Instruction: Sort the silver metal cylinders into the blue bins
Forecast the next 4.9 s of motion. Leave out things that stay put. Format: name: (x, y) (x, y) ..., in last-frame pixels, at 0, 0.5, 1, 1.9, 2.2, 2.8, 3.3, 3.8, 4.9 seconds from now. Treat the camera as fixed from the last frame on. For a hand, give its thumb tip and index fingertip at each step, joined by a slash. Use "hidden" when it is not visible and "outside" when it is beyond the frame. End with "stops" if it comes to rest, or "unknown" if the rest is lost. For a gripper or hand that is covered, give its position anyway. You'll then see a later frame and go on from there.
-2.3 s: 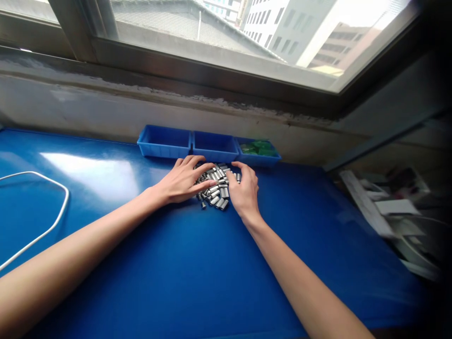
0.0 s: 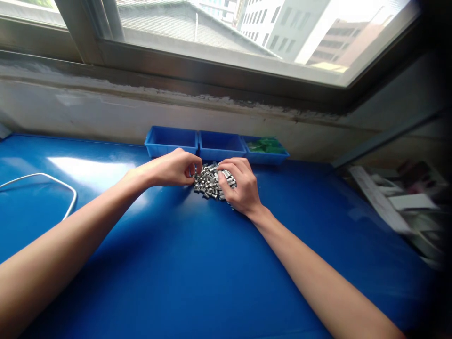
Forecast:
blue plastic bin: (266, 151) (266, 151) (266, 151) (275, 163) (277, 165) (259, 157) (273, 145) (277, 158) (265, 150)
pile of silver metal cylinders: (213, 183) (213, 183) (211, 183) (214, 194) stops
bunch of green plastic packets: (265, 145) (265, 145) (265, 145) (276, 160) (280, 162) (239, 173) (218, 178) (210, 193) (215, 184)
left hand: (191, 179)/(198, 178) (203, 178)/(209, 172) (195, 176)/(203, 175) (244, 176)/(249, 170) (251, 173)/(255, 165) (207, 167)/(207, 158) (214, 172)/(210, 153) (250, 170)/(244, 154) (214, 190)/(218, 176)
right hand: (221, 174)/(216, 173) (221, 174)/(216, 173) (213, 180)/(209, 181) (273, 178)/(284, 154) (283, 183)/(298, 145) (261, 179)/(239, 145) (265, 158)/(248, 127) (288, 166)/(295, 134) (226, 165)/(221, 161)

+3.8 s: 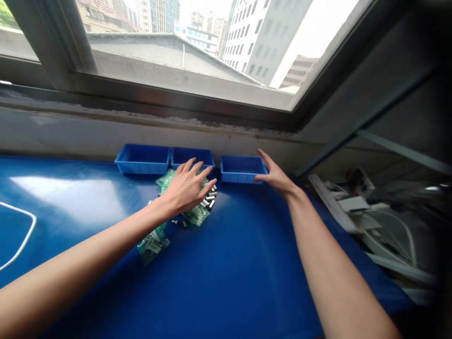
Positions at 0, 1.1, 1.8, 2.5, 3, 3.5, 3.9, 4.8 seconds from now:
blue plastic bin: (244, 169) (233, 163) stops
bunch of green plastic packets: (180, 205) (183, 197) (179, 199) stops
left hand: (215, 182)/(212, 167) (182, 202)/(187, 189) (164, 178)/(149, 190) (164, 176)/(157, 187) (171, 184)/(177, 176) (173, 180)/(180, 175) (201, 165)/(199, 166) (196, 172)/(193, 176)
right hand: (252, 176)/(257, 149) (193, 178)/(190, 175) (198, 181)/(209, 196) (201, 179)/(209, 194) (201, 179)/(200, 185) (202, 177)/(202, 183) (207, 173)/(210, 162) (213, 172)/(218, 168)

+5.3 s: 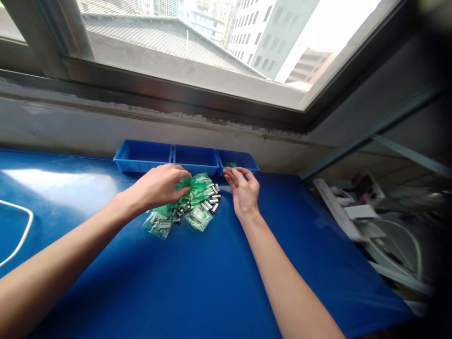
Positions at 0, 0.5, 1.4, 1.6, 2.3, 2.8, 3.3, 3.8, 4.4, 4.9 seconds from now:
small green plastic packet: hidden (186, 174) (204, 173) (203, 173) (230, 160) (230, 164) hidden hidden hidden hidden
small green plastic packet: hidden hidden hidden hidden hidden (201, 168) (201, 176) (219, 166) (229, 163) (229, 163)
left hand: (188, 188)/(192, 178) (193, 166)/(190, 166) (204, 173)/(202, 165) (204, 173)/(203, 164) (202, 182)/(205, 180) (201, 163)/(202, 154) (203, 167)/(203, 161) (200, 167)/(201, 163) (198, 185)/(201, 182) (196, 186)/(202, 176)
right hand: (233, 168)/(237, 170) (219, 173)/(221, 173) (210, 180)/(213, 174) (213, 177)/(216, 174) (236, 171)/(234, 163) (209, 186)/(203, 176) (206, 189)/(206, 178) (223, 175)/(224, 169) (215, 182)/(210, 171) (208, 183)/(204, 184)

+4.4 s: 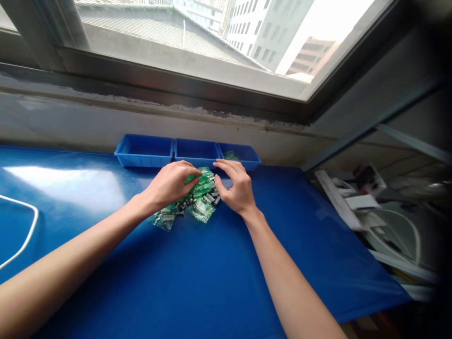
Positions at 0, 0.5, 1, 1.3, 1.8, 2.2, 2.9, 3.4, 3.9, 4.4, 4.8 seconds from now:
small green plastic packet: hidden (200, 178) (212, 165) (221, 164) (229, 155) hidden hidden hidden hidden hidden hidden
small green plastic packet: hidden hidden hidden hidden (200, 179) (209, 167) (234, 155) (232, 155) (232, 155) (232, 155) hidden
small green plastic packet: hidden hidden hidden hidden hidden hidden hidden hidden (198, 170) (209, 162) (233, 154)
left hand: (200, 178)/(203, 175) (198, 179)/(204, 169) (206, 168)/(205, 167) (203, 175)/(202, 169) (198, 181)/(201, 176) (203, 168)/(204, 168) (195, 178)/(196, 173) (188, 177)/(197, 173) (195, 165)/(202, 159) (206, 160)/(203, 148) (211, 183)/(214, 164)
right hand: (217, 175)/(212, 164) (210, 176)/(206, 177) (210, 172)/(218, 158) (224, 162)/(235, 164) (226, 163)/(228, 158) (220, 165)/(221, 160) (232, 161)/(238, 164) (239, 164)/(242, 157) (230, 164)/(230, 162) (215, 169)/(214, 169) (235, 159)/(238, 160)

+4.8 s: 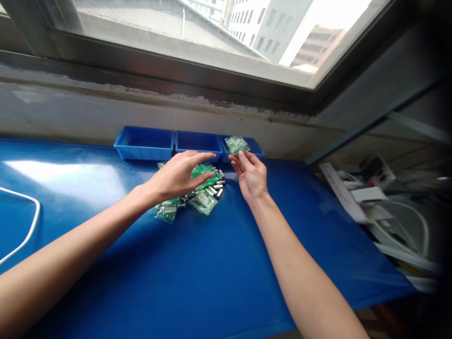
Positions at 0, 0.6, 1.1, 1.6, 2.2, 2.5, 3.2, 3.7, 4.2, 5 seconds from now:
small green plastic packet: hidden (210, 177) (207, 179) (209, 158) (236, 146) hidden hidden hidden hidden hidden
small green plastic packet: hidden hidden hidden hidden hidden hidden (201, 176) (210, 161) (236, 148) (236, 146)
left hand: (214, 175)/(216, 156) (209, 184)/(215, 179) (210, 179)/(219, 177) (216, 160)/(207, 158) (205, 175)/(204, 172) (205, 182)/(204, 175) (203, 175)/(202, 173) (213, 158)/(206, 165) (202, 180)/(199, 170) (202, 183)/(203, 171)
right hand: (238, 150)/(241, 152) (237, 155)/(236, 148) (236, 156)/(234, 150) (216, 164)/(214, 164) (243, 152)/(248, 148) (241, 153)/(241, 149) (237, 153)/(233, 152) (214, 167)/(212, 166) (235, 153)/(241, 154) (239, 155)/(238, 152)

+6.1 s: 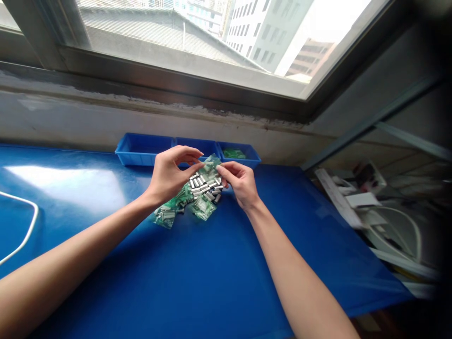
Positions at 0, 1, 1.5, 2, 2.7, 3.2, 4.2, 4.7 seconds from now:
small green plastic packet: (210, 168) (234, 154) (234, 154) (234, 154) hidden hidden hidden hidden
small green plastic packet: (203, 208) (203, 205) (210, 207) (208, 200) (233, 152) (231, 152) (231, 152) hidden
small green plastic packet: hidden hidden hidden hidden hidden (174, 178) (205, 171) (241, 153)
left hand: (205, 164)/(202, 156) (208, 218)/(215, 196) (207, 165)/(204, 170) (212, 197)/(210, 198) (208, 170)/(206, 165) (181, 184)/(184, 173) (196, 171)/(198, 166) (208, 181)/(208, 175)
right hand: (219, 166)/(219, 168) (230, 164)/(227, 162) (212, 172)/(210, 170) (218, 166)/(215, 171) (233, 159)/(236, 159) (216, 167)/(219, 164) (210, 172)/(217, 156) (244, 157)/(248, 158)

